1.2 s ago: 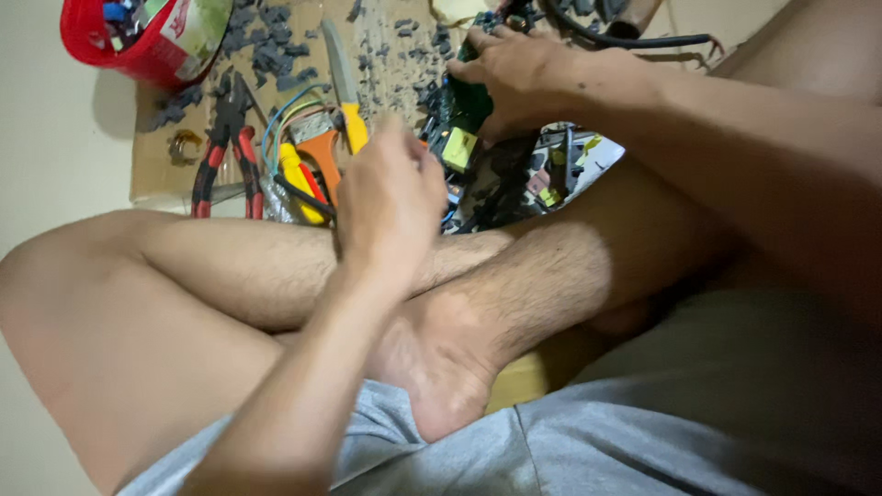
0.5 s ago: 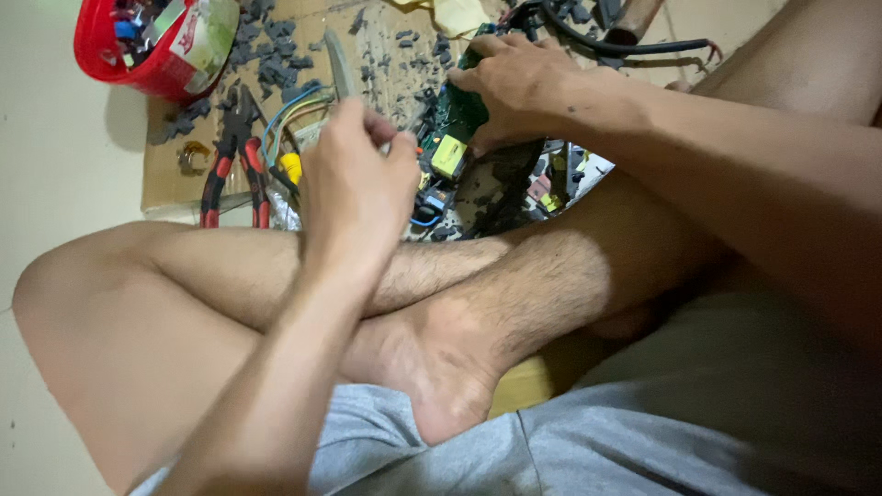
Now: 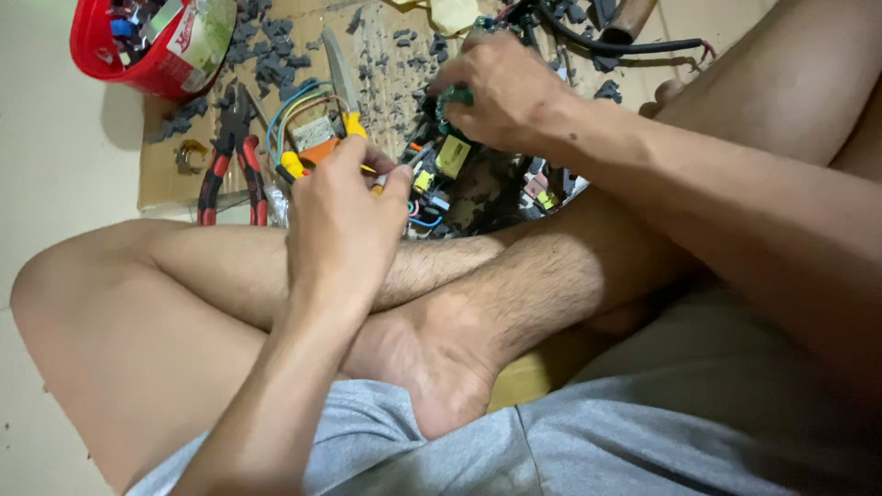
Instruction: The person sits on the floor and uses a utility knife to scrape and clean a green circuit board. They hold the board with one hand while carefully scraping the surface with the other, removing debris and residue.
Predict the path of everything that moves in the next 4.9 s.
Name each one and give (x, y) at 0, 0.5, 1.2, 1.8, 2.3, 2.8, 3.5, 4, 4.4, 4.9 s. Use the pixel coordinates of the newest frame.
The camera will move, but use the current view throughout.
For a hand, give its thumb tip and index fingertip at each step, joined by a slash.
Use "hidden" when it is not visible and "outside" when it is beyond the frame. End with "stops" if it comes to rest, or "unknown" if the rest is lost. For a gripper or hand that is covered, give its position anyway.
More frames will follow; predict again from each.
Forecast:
small screwdriver with clear yellowish handle: (387, 180) (361, 173) (362, 170) (362, 168) hidden hidden hidden hidden hidden hidden
left hand: (401, 168)/(388, 179) (372, 170)/(378, 176) (409, 172)/(399, 165) (374, 161)/(383, 169) (404, 147)/(414, 161) (386, 142)/(390, 155) (397, 179)/(408, 175) (358, 154)/(380, 174) (371, 166)/(383, 184) (450, 217)/(439, 196)
right hand: (453, 102)/(435, 87) (442, 144)/(451, 104) (450, 157)/(469, 142) (455, 168)/(463, 148) (453, 166)/(462, 146) (454, 164)/(459, 146) (446, 170)/(465, 146) (446, 166)/(463, 148) (444, 159)/(460, 147) (454, 159)/(472, 151)

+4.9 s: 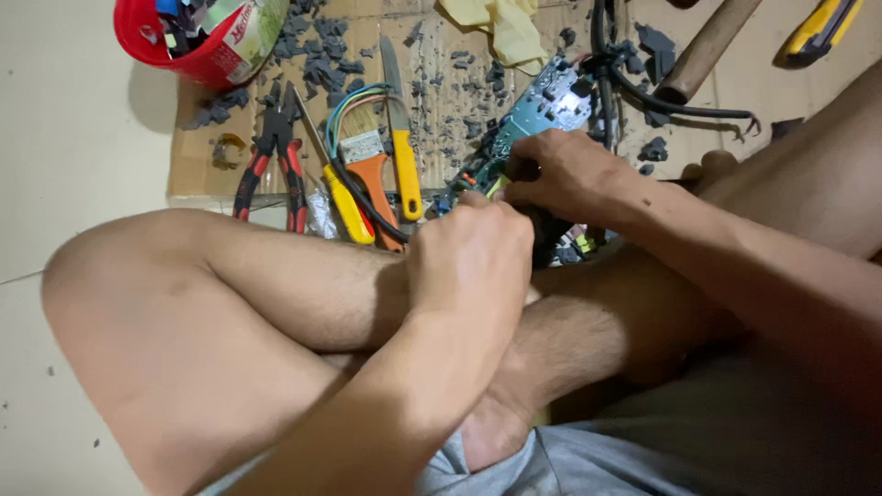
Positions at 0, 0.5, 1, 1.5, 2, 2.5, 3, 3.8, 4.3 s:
green circuit board: (506, 145) (507, 140) (505, 136) (505, 128) (498, 131) (503, 128) (504, 125) (505, 134) (495, 125)
small screwdriver with clear yellowish handle: hidden (451, 235) (440, 233) (429, 231) (415, 236) (423, 234) (433, 224) hidden hidden
left hand: (501, 256)/(493, 234) (442, 223)/(452, 227) (460, 243)/(458, 236) (430, 206)/(426, 218) (400, 231)/(406, 233) (406, 229)/(413, 231) (421, 231)/(420, 230) (430, 207)/(427, 212) (436, 224)/(439, 216)
right hand: (501, 191)/(517, 184) (502, 191)/(510, 178) (494, 191)/(509, 173) (488, 183)/(498, 166) (464, 209)/(466, 190) (477, 217)/(472, 188) (466, 198)/(467, 188) (483, 198)/(492, 173) (493, 199)/(489, 173)

